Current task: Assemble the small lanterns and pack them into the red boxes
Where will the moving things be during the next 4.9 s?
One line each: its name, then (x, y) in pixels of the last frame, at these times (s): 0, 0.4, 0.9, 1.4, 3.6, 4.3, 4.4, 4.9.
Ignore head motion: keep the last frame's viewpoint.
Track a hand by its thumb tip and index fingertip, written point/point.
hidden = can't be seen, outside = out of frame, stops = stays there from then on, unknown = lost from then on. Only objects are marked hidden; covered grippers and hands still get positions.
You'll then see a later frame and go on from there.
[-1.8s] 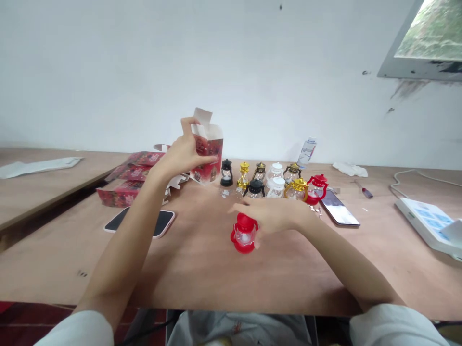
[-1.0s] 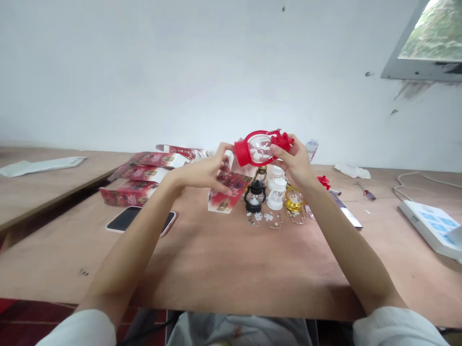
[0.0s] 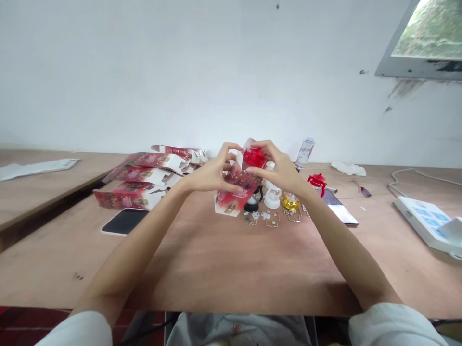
red mini lantern: (253, 160) (247, 152) hidden hidden hidden hidden hidden hidden
red printed lantern box: (237, 187) (242, 177) (243, 178) (242, 180) (232, 154) stops
large black mini lantern: (252, 203) (252, 203) (252, 203) (252, 203) (252, 203) (241, 177) (234, 189) (230, 201)
left hand: (243, 192)/(243, 155) (244, 179)/(236, 134) (244, 179)/(251, 153) (245, 180)/(243, 147) unknown
right hand: (247, 170)/(249, 150) (272, 145)/(264, 137) (261, 149)/(259, 129) (255, 158)/(240, 144) (239, 170)/(236, 159) (248, 186)/(258, 179) (244, 201)/(253, 195) (252, 223)/(250, 221)

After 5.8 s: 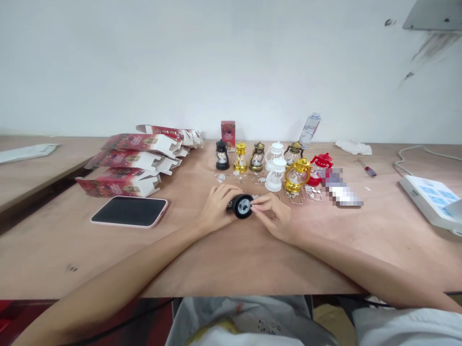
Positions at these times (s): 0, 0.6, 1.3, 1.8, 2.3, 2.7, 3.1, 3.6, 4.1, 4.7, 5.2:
large black mini lantern: (241, 206) (245, 208) (233, 194) (240, 204) (244, 210) (237, 198) (238, 200) (245, 210) (246, 209) (235, 193) (235, 193)
left hand: (242, 208)/(243, 196) (243, 208)/(246, 199) (239, 199)/(237, 185) (243, 208)/(246, 195) (245, 212)/(250, 199) (244, 204)/(242, 188) (245, 206)/(243, 191) (247, 212)/(251, 199) (243, 207)/(248, 197) (240, 200)/(237, 185) (240, 200)/(237, 184)
right hand: (255, 209)/(255, 214) (257, 210)/(250, 213) (250, 203)/(248, 201) (262, 202)/(258, 201) (254, 209)/(253, 209) (251, 201)/(247, 197) (259, 197)/(254, 197) (255, 208)/(250, 208) (252, 206)/(254, 198) (257, 201)/(251, 194) (259, 195)/(255, 195)

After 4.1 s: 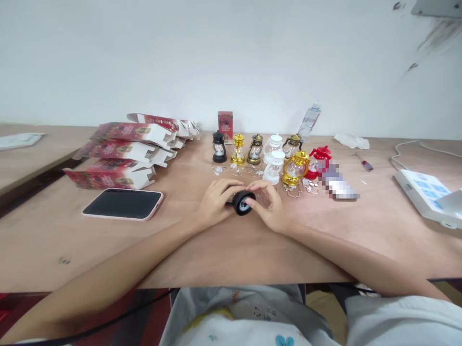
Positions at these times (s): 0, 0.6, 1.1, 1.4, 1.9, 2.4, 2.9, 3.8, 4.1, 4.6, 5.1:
large black mini lantern: (243, 202) (232, 186) (232, 186) (235, 189) (238, 194) (242, 200) stops
small white battery cover: (253, 191) (253, 191) (253, 190) (254, 188) (250, 191) (248, 200) stops
left hand: (240, 200)/(245, 190) (237, 193)/(234, 178) (237, 194)/(234, 177) (238, 196)/(237, 182) (242, 199)/(241, 185) (244, 204)/(244, 189) stops
right hand: (249, 199)/(251, 191) (254, 194)/(248, 188) (256, 188)/(252, 188) (259, 190)/(254, 189) (251, 199)/(246, 194) (253, 207)/(245, 211) (252, 209)/(245, 214) (248, 206)/(251, 194) (250, 210)/(248, 205) (241, 221)/(245, 208) (244, 217)/(248, 200)

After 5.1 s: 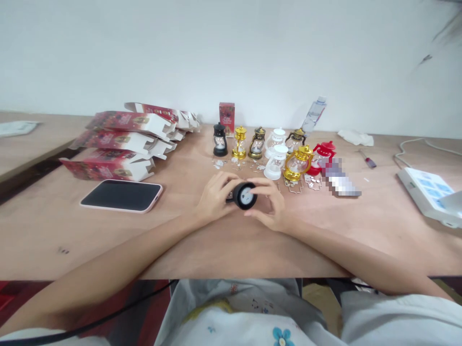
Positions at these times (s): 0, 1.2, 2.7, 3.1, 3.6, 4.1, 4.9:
large black mini lantern: (243, 195) (236, 184) (243, 195) (243, 195) (243, 194) (230, 176) (220, 167)
silver wire handle: (250, 191) (250, 191) (250, 191) (250, 191) (250, 191) (250, 191) (241, 189)
small white battery cover: (246, 195) (238, 184) (246, 196) (245, 196) (246, 195) (232, 176) hidden
left hand: (247, 201)/(244, 184) (236, 188)/(239, 175) (242, 196)/(246, 184) (242, 195)/(246, 184) (240, 194)/(245, 183) (234, 180)/(229, 165) (218, 161)/(216, 161)
right hand: (245, 212)/(249, 195) (253, 189)/(247, 187) (255, 202)/(251, 210) (255, 199)/(249, 205) (253, 195)/(256, 191) (252, 193)/(249, 188) (255, 191)/(244, 187)

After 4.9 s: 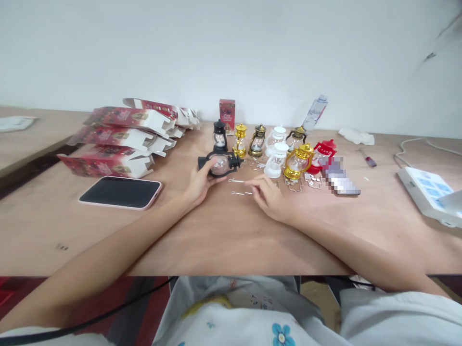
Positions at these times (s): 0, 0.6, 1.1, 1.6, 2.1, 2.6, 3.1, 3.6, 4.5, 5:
large black mini lantern: (219, 164) (231, 172) (232, 173) (234, 173) (236, 175) (233, 171) (236, 175) (236, 176) (239, 181) (239, 179)
silver wire handle: (240, 186) (258, 171) (258, 171) (258, 172) (260, 172) (260, 171) (260, 172) (260, 173) stops
left hand: (218, 159)/(216, 159) (228, 166)/(230, 164) (229, 168)/(231, 166) (230, 169)/(232, 166) (233, 171)/(234, 167) (230, 169)/(231, 165) (234, 174)/(234, 168) (233, 173)/(236, 169) (239, 176)/(237, 171) (239, 176)/(236, 169)
right hand: (255, 189)/(244, 185) (266, 173)/(264, 171) (267, 173)/(263, 172) (266, 174)/(263, 172) (268, 174)/(264, 172) (268, 175)/(264, 172) (270, 174)/(266, 172) (268, 175)/(265, 173) (268, 173)/(265, 177) (270, 172)/(266, 178)

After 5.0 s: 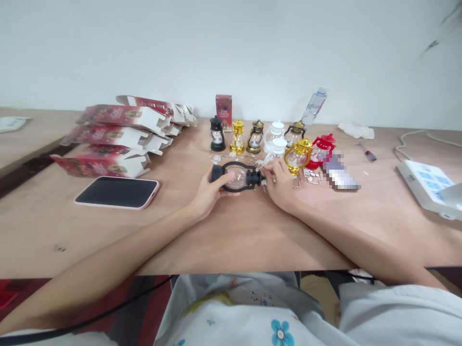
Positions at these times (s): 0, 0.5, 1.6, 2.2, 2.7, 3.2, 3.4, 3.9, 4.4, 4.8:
large black mini lantern: (236, 177) (237, 178) (236, 165) (254, 176) (252, 168) stops
red printed lantern box: hidden hidden (126, 116) (126, 116) (130, 115) (207, 162) (220, 175) (217, 177) (224, 178) (223, 179)
silver wire handle: (258, 173) (257, 173) (250, 163) (252, 175) hidden hidden hidden hidden hidden hidden
left hand: (236, 173)/(233, 166) (238, 175)/(233, 171) (234, 175)/(225, 161) (237, 189)/(234, 166) (160, 124)/(148, 110) (213, 184)/(203, 156) (223, 197)/(225, 177) (219, 193)/(229, 196) (227, 200)/(234, 188) (231, 205)/(235, 188)
right hand: (268, 168)/(264, 175) (267, 168)/(264, 175) (255, 188)/(249, 184) (249, 185)/(250, 170) (252, 188)/(266, 159) (243, 208)/(237, 195) (242, 204)/(234, 195) (246, 203)/(240, 193) (244, 202)/(240, 190) (243, 209)/(243, 194)

